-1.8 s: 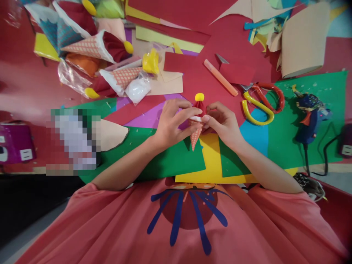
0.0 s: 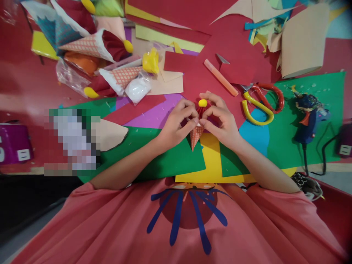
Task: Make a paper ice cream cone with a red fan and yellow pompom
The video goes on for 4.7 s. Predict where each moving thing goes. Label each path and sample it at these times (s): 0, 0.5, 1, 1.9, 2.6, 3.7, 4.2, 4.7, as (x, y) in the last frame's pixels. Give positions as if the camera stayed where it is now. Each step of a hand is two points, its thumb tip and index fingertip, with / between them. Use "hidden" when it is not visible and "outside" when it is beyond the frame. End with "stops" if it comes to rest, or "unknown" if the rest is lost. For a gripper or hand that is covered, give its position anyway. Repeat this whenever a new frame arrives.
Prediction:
paper ice cream cone with red fan, white trim and yellow pompom: (199, 125) (198, 120) (200, 122) (197, 123) (196, 124) (201, 115) stops
left hand: (199, 118)/(195, 124) (192, 111)/(187, 118) (196, 114)/(193, 119) (196, 120)/(195, 121) (198, 122)/(195, 124) (188, 115)/(191, 106) (194, 115)/(193, 116) (194, 116)/(192, 116)
right hand: (197, 121)/(202, 124) (205, 119)/(206, 119) (202, 120)/(207, 121) (201, 120)/(200, 123) (199, 123)/(198, 123) (195, 129)/(200, 101) (194, 129)/(200, 101) (197, 125)/(199, 101)

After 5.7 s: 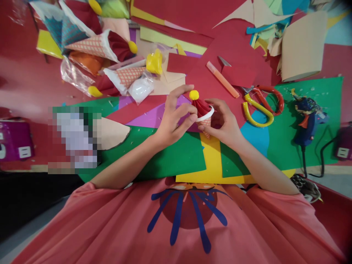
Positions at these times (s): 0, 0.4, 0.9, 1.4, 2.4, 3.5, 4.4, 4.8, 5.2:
left hand: (194, 117)/(196, 116) (196, 119)/(198, 118) (192, 115)/(195, 115) (191, 122)/(204, 113) (197, 118)/(196, 113) (196, 119)/(196, 117) stops
right hand: (196, 128)/(202, 102) (196, 128)/(202, 102) (199, 128)/(202, 102) (200, 125)/(209, 100) unknown

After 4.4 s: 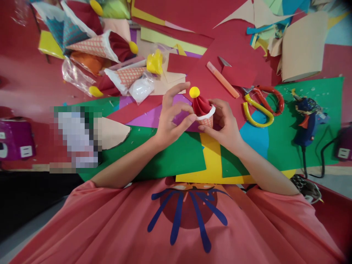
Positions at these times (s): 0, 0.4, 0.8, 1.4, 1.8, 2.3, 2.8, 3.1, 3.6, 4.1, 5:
left hand: (195, 117)/(194, 115) (197, 119)/(197, 117) (196, 116)/(194, 117) (197, 119)/(197, 117) (195, 117)/(196, 116) (194, 121)/(204, 111) (194, 115)/(196, 108) (198, 119)/(199, 108) (196, 116)/(195, 109) (192, 115)/(192, 113) (200, 124)/(196, 113)
right hand: (197, 129)/(205, 103) (196, 129)/(203, 103) (197, 127)/(204, 107) (198, 127)/(206, 107) (200, 124)/(206, 104) (205, 120)/(211, 102) (205, 122)/(210, 101) (200, 128)/(208, 102) (208, 123)/(209, 100) (198, 129)/(206, 102) (196, 129)/(204, 102)

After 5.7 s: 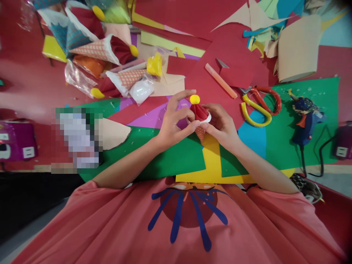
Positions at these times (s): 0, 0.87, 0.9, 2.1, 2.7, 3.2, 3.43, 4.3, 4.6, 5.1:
paper ice cream cone with red fan, white trim and yellow pompom: (201, 120) (201, 120) (201, 120) (202, 109) (200, 109) (195, 111) (196, 113) (197, 113) (197, 118) (199, 116)
left hand: (198, 122)/(192, 123) (192, 119)/(196, 122) (193, 120)/(197, 122) (197, 119)/(192, 91) (194, 116)/(194, 92) (193, 103)/(199, 97) (192, 106)/(197, 98) (198, 112)/(197, 98) (197, 115)/(198, 103) (201, 124)/(201, 102)
right hand: (200, 125)/(199, 108) (206, 117)/(203, 107) (206, 116)/(203, 107) (201, 122)/(209, 100) (202, 122)/(205, 97) (202, 126)/(197, 107) (204, 124)/(203, 104) (199, 121)/(200, 115) (200, 119)/(198, 126) (196, 119)/(197, 124)

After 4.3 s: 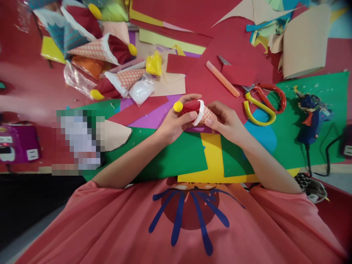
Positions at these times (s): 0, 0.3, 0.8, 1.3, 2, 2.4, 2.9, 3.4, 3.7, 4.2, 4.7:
paper ice cream cone with red fan, white trim and yellow pompom: (198, 113) (198, 118) (200, 116) (201, 116) (202, 116) (201, 115) (201, 116) (200, 113) (200, 112) (204, 116) (204, 117)
left hand: (199, 113)/(198, 97) (199, 116)/(199, 103) (202, 125)/(202, 102) (205, 128)/(199, 94) (198, 120)/(200, 103) (199, 121)/(199, 104) (199, 120)/(199, 103) (197, 113)/(195, 95) (194, 107)/(196, 98) (198, 112)/(200, 104) (199, 112)/(200, 105)
right hand: (200, 121)/(201, 115) (201, 120)/(200, 126) (197, 119)/(198, 124) (201, 116)/(204, 125) (202, 115)/(203, 126) (200, 116)/(202, 126) (201, 115)/(204, 125) (203, 116)/(200, 124) (201, 120)/(202, 119) (204, 114)/(205, 126) (202, 113)/(205, 126)

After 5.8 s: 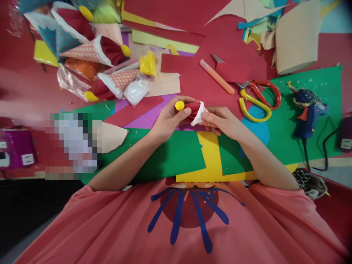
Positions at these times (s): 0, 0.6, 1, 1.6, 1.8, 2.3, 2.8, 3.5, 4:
left hand: (193, 108)/(193, 102) (189, 105)/(192, 99) (196, 112)/(194, 104) (198, 114)/(194, 107) (198, 114)/(194, 107) (198, 115)/(194, 108) (197, 114)/(193, 107) (189, 103)/(187, 98) (193, 113)/(192, 103)
right hand: (198, 112)/(204, 125) (197, 118)/(200, 121) (198, 113)/(199, 123) (197, 112)/(203, 126) (197, 113)/(202, 126) (197, 112)/(203, 126) (196, 114)/(202, 125) (200, 114)/(200, 115) (201, 110)/(212, 127)

